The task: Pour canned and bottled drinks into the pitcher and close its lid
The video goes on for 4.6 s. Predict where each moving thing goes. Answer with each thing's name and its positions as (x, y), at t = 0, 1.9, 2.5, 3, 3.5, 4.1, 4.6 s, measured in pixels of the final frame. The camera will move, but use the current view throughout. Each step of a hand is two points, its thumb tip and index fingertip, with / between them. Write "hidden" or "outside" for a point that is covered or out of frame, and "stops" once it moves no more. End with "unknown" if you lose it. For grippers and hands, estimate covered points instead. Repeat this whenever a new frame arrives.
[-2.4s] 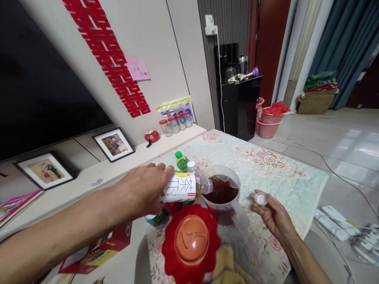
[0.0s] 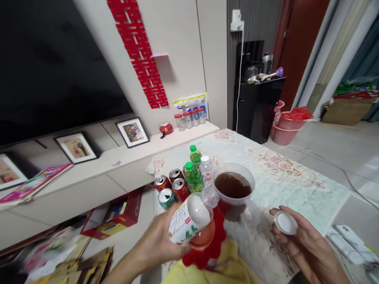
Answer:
clear tea bottle with white label: (189, 218) (190, 278) (202, 268) (200, 138) (214, 163) (209, 165) (209, 165)
white bottle cap: (285, 223) (216, 257) (205, 249) (225, 122) (217, 154) (207, 154) (207, 154)
orange pitcher lid: (203, 234) (203, 234) (203, 234) (203, 234) (203, 234) (203, 234) (202, 225)
right hand: (293, 226)/(279, 211) (212, 262)/(205, 240) (204, 254)/(197, 239) (221, 130)/(224, 120) (214, 159)/(213, 153) (219, 157)/(218, 154) (222, 263)/(212, 265)

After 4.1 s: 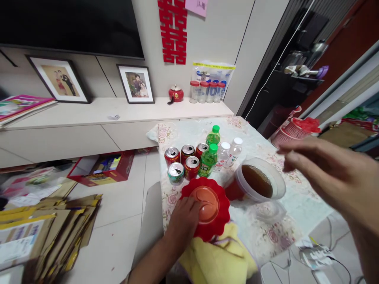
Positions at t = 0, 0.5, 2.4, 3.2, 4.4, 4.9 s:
orange pitcher lid: (205, 204) (207, 204) (210, 214) (202, 208) (216, 216) hidden
left hand: (196, 208)/(204, 204) (206, 199)/(210, 203) (196, 207)/(194, 193) (191, 206)/(188, 193) (195, 213)/(195, 200) (194, 216)/(200, 208)
right hand: (286, 157)/(281, 151) (248, 252)/(241, 254) unknown

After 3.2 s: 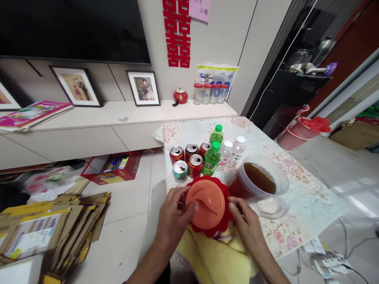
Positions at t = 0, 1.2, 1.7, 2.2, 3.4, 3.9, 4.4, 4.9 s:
orange pitcher lid: (205, 204) (219, 210) hidden hidden (273, 178) (270, 178) (265, 175) (261, 177)
left hand: (194, 201)/(192, 189) (198, 206)/(198, 195) (197, 211)/(203, 203) (202, 218)/(213, 213) (257, 205)/(243, 162) (258, 206)/(242, 164) stops
right hand: (228, 203)/(225, 204) (218, 206)/(216, 193) unknown

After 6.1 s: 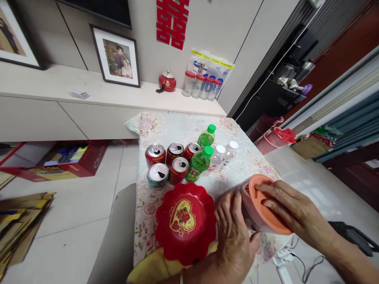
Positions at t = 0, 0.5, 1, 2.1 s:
orange pitcher lid: (269, 204) (267, 205) (267, 204) (279, 212)
clear plastic pitcher: (250, 205) (250, 207) (253, 208) (265, 224)
left hand: (255, 234)/(238, 192) (261, 237)/(242, 182) (259, 237)/(240, 182) outside
right hand: (269, 201)/(256, 187) (268, 199)/(257, 189) (266, 199)/(256, 190) outside

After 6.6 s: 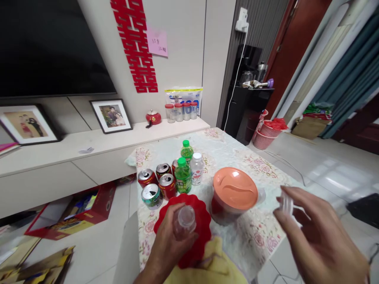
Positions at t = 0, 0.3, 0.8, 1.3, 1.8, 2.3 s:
clear tea bottle with white label: (184, 223) (184, 221) (184, 219) (187, 213) (192, 203) (197, 204)
left hand: (193, 232)/(186, 207) (196, 228)/(185, 206) (192, 225)/(179, 201) (196, 221)/(187, 198) (199, 211)/(192, 190) (203, 214)/(192, 191)
right hand: (278, 209)/(283, 190) (258, 189)/(256, 187) (249, 207)/(250, 203) (267, 198)/(257, 195) (258, 190)/(258, 198) (260, 190)/(260, 200)

